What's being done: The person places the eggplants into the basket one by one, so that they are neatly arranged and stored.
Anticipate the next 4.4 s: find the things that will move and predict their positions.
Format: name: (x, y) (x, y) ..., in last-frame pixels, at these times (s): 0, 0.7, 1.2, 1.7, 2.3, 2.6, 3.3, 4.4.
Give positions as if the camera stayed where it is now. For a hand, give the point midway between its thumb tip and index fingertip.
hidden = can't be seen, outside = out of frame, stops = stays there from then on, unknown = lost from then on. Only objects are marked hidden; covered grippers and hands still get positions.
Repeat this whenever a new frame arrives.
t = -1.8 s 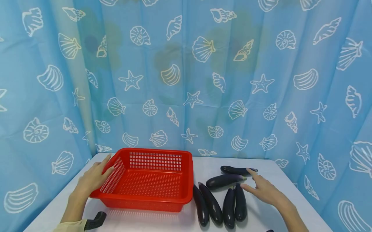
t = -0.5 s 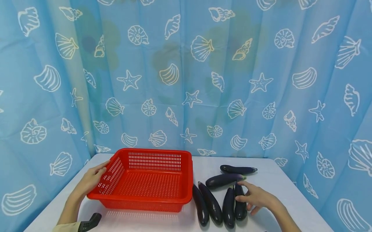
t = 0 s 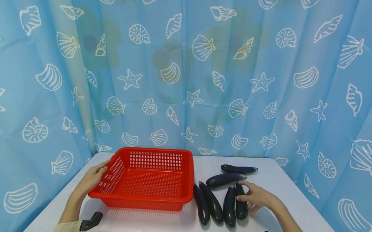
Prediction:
dark purple eggplant: (241, 202) (242, 203) (243, 203) (245, 201) (243, 198) (239, 197) (231, 191) (216, 176)
right hand: (238, 187) (239, 188) (240, 189) (242, 187) (240, 183) (236, 181) (229, 177) (215, 164)

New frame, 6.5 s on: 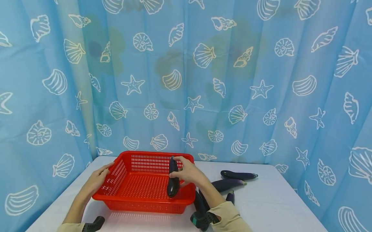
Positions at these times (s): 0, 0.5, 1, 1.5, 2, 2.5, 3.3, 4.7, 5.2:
dark purple eggplant: (173, 178) (171, 182) (166, 184) (161, 184) (159, 187) (160, 191) (158, 188) stops
right hand: (175, 165) (173, 171) (169, 174) (164, 174) (163, 178) (163, 183) (163, 181) (199, 170) (217, 180)

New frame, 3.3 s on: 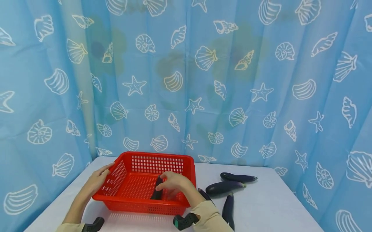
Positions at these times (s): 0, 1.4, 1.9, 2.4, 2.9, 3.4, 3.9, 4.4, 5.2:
right hand: (163, 182) (199, 171) (217, 182) (225, 189) (226, 195) (226, 199) stops

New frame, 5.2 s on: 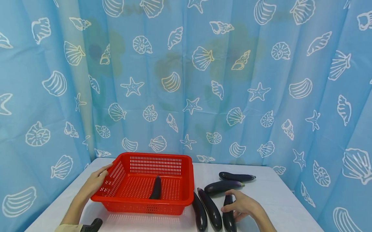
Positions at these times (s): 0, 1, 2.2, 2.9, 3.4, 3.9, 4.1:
dark purple eggplant: (228, 214) (231, 213) (231, 204) (227, 200) (221, 199) (215, 194) (212, 191)
right hand: (225, 198) (228, 197) (228, 187) (225, 184) (220, 181) (214, 177) (211, 175)

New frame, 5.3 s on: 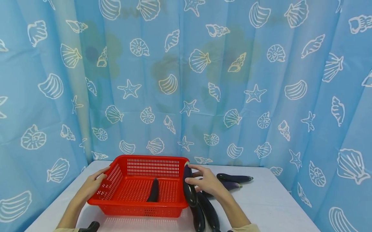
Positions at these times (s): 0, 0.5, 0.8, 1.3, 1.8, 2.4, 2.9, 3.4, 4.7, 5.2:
dark purple eggplant: (189, 186) (183, 185) (180, 184) (175, 183) (169, 184) (166, 184) (161, 187) (160, 190) (163, 192) (163, 193)
right hand: (190, 169) (184, 169) (182, 168) (178, 168) (173, 170) (169, 171) (164, 175) (163, 178) (165, 184) (166, 185)

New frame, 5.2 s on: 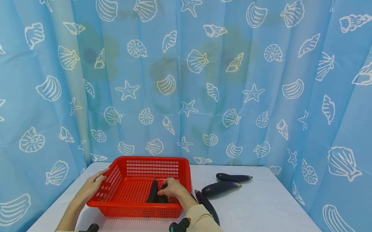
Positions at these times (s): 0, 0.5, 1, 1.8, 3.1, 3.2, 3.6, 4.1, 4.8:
right hand: (165, 186) (165, 187) (165, 189) (169, 181) (183, 181) (184, 181) (190, 181) (197, 185) (204, 190)

